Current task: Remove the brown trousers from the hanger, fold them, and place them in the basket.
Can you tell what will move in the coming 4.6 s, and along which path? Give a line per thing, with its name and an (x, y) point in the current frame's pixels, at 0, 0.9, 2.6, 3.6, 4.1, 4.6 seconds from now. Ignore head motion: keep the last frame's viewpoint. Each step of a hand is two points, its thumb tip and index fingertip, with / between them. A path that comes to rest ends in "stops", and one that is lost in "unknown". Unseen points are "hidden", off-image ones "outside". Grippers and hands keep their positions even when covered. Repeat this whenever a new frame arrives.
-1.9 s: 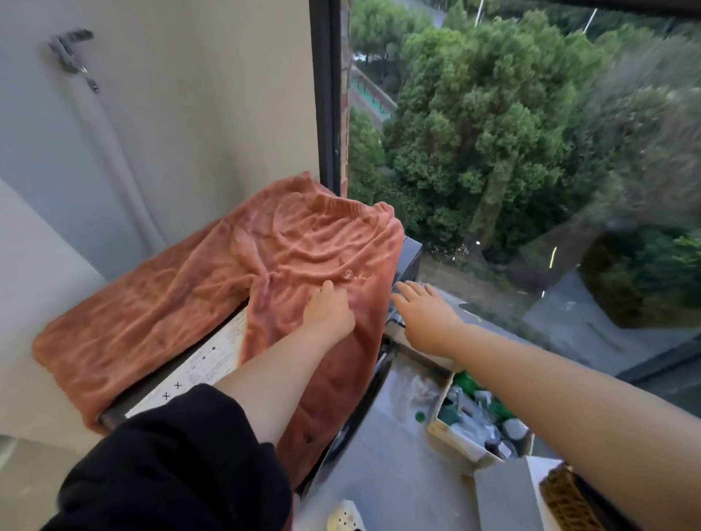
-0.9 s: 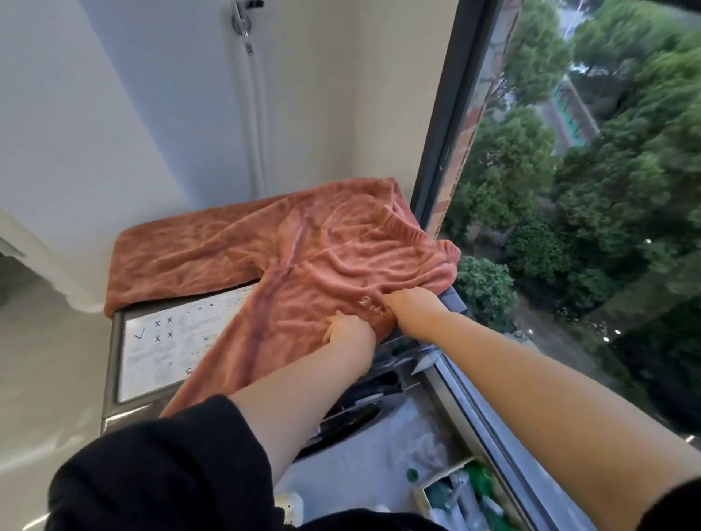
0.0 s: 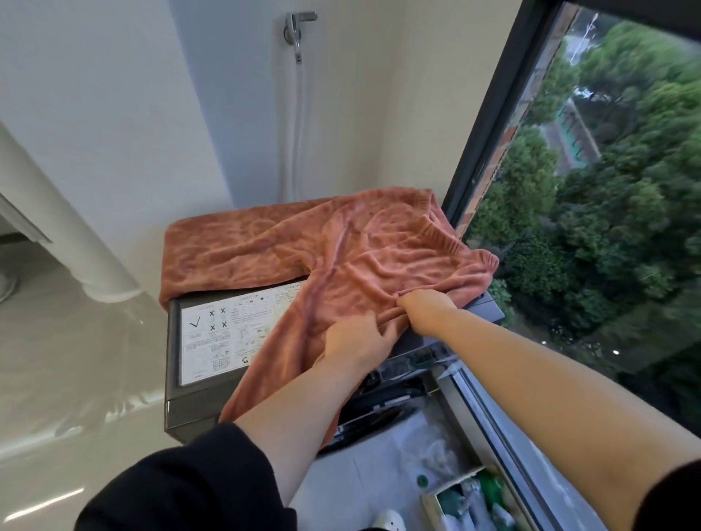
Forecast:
brown fleece trousers: (334, 263) (319, 273) (266, 250) (275, 220) (275, 229) (247, 224)
left hand: (392, 323)/(371, 322) (317, 341)/(326, 338) (186, 257)/(184, 266) (167, 244)/(178, 249) (154, 247)/(161, 249) (137, 220)/(130, 226)
right hand: (414, 314)/(400, 307) (381, 339)/(372, 316) (290, 231)/(288, 229) (229, 263)/(221, 244) (241, 280)/(236, 269) (185, 242)/(187, 249)

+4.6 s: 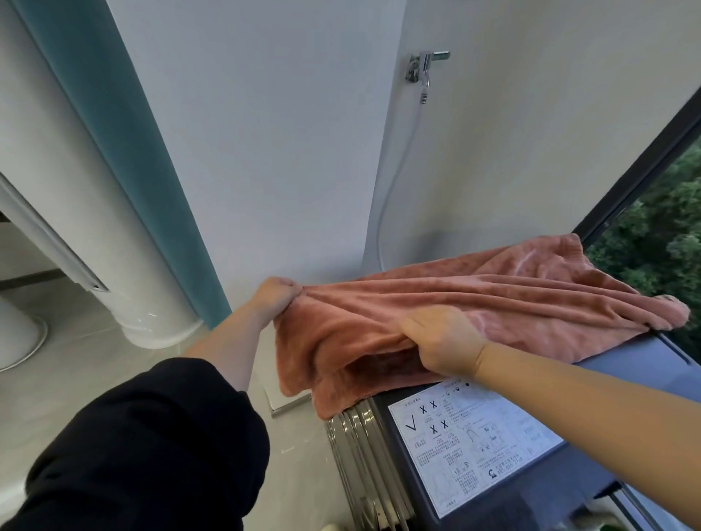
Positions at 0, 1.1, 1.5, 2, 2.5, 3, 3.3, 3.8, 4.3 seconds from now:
brown fleece trousers: (476, 307) (470, 321) (485, 320) (517, 337) (514, 333) (489, 316) (515, 330) (484, 323) (484, 327)
left hand: (298, 291)/(299, 301) (346, 288)/(348, 266) (468, 318)/(459, 282) (503, 299)/(485, 304) (542, 299)/(530, 281) (567, 313)/(560, 287) (513, 290)/(506, 275) (436, 289)/(418, 290) (336, 319)/(307, 319)
right hand: (418, 335)/(412, 340) (500, 285)/(497, 271) (600, 333)/(592, 321) unknown

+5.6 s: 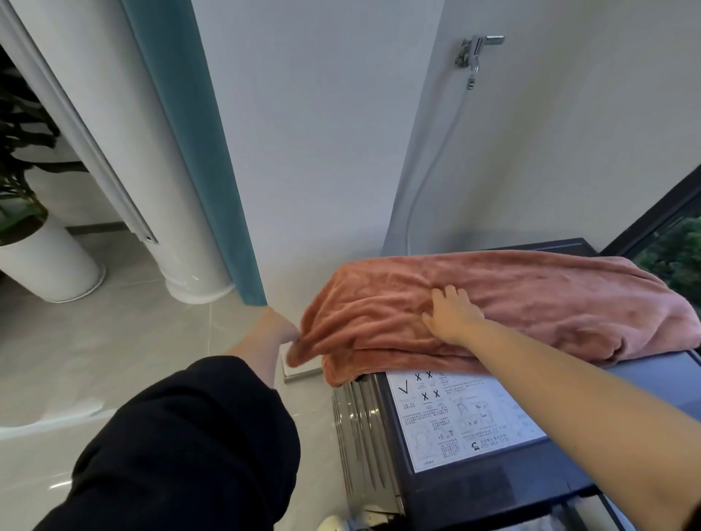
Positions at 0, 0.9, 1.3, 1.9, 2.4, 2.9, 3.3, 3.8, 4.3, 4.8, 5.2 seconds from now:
brown fleece trousers: (493, 307) (509, 310) (518, 307) (512, 298) (500, 307) (507, 308) (531, 308) (563, 313) (569, 316) (567, 324) (569, 330)
left hand: (293, 334)/(277, 323) (428, 329)/(413, 349) (515, 335)/(514, 312) (555, 328)/(543, 303) (604, 327)/(584, 310) (619, 353)/(588, 308) (637, 348)/(609, 304) (555, 246)/(574, 272) (593, 282)/(609, 281) (601, 293)/(610, 296) (613, 307)/(640, 311)
right hand: (422, 308)/(435, 292) (472, 355)/(487, 357) (607, 405)/(605, 374) (662, 353)/(666, 363) (677, 308)/(677, 323) outside/(698, 317) outside (640, 349)/(621, 315) (692, 318)/(691, 291) (681, 312)/(684, 304) (683, 335)/(662, 322)

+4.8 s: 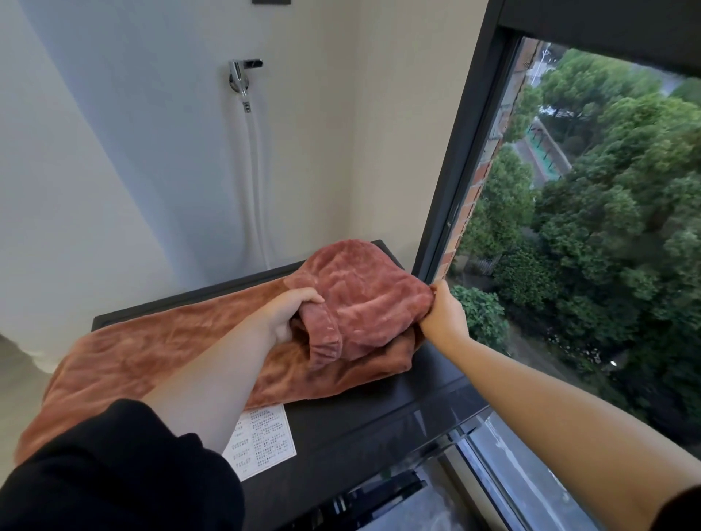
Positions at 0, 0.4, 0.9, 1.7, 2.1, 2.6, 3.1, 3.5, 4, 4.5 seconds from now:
brown fleece trousers: (301, 339) (314, 344) (287, 327) (329, 300) (266, 332) (269, 331) (261, 327) (320, 303) (247, 316) (241, 352)
left hand: (325, 302)/(324, 304) (338, 313)/(339, 316) (351, 325)/(337, 304) (327, 351)/(348, 324) (239, 277)/(277, 295) (258, 303)/(241, 280) (302, 318)/(303, 289) (279, 342)/(280, 318) (197, 291)/(214, 294) (197, 307)/(206, 308)
right hand: (419, 303)/(426, 294) (438, 324)/(427, 314) (386, 297)/(397, 313) (432, 247)/(438, 241) (298, 280)/(312, 285) (335, 295)/(366, 282) (323, 302)/(357, 308) (379, 255)/(394, 242) (260, 296)/(268, 257) (232, 340)/(249, 332)

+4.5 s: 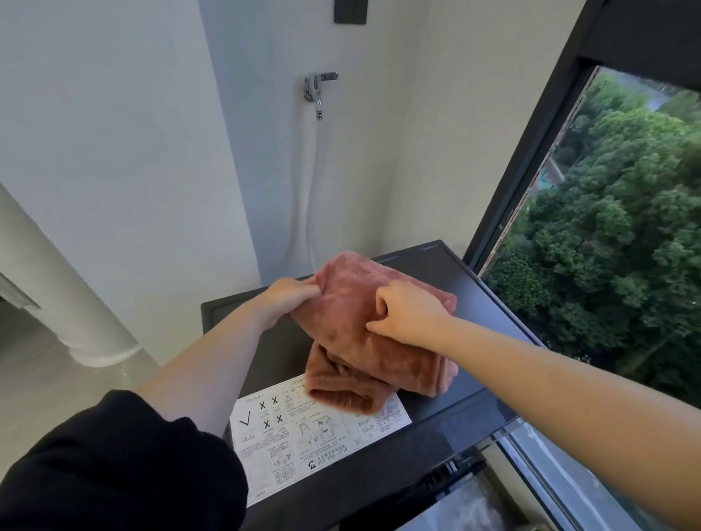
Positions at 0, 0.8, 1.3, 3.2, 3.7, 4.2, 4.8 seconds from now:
brown fleece trousers: (367, 332) (377, 356) (382, 357) hidden hidden hidden outside
left hand: (321, 293)/(324, 295) (360, 305)/(356, 281) (352, 307)/(305, 294) unknown
right hand: (367, 320)/(379, 313) (382, 331)/(381, 298) (393, 318)/(422, 327) unknown

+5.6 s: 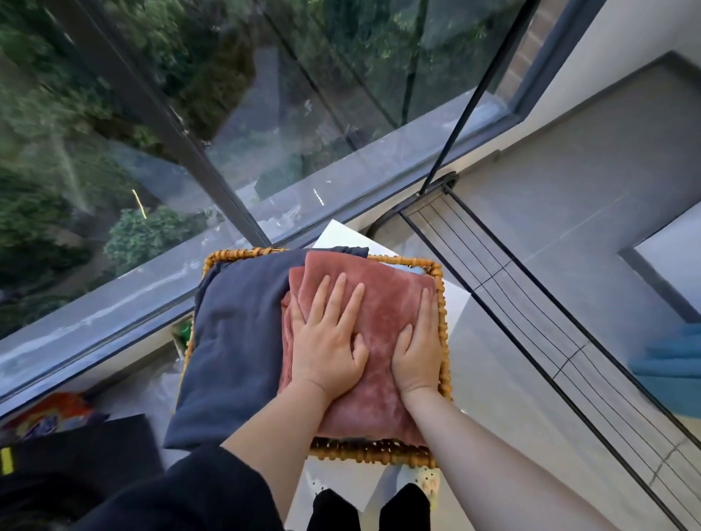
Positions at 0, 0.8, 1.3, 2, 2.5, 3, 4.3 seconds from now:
brown fleece trousers: (367, 345) (361, 348) (365, 348) (379, 340) (382, 340) (376, 344) (377, 336)
left hand: (360, 333)/(357, 283) (348, 314)/(348, 269) (352, 317)/(349, 271) (363, 308)/(361, 261) (306, 322)/(312, 286) (282, 372)/(292, 362) (271, 453)/(263, 442)
right hand: (410, 322)/(426, 289) (385, 313)/(405, 283) (389, 313)/(406, 284) (428, 299)/(434, 282) (452, 304)/(456, 295) (413, 302)/(419, 282) (353, 450)/(358, 457)

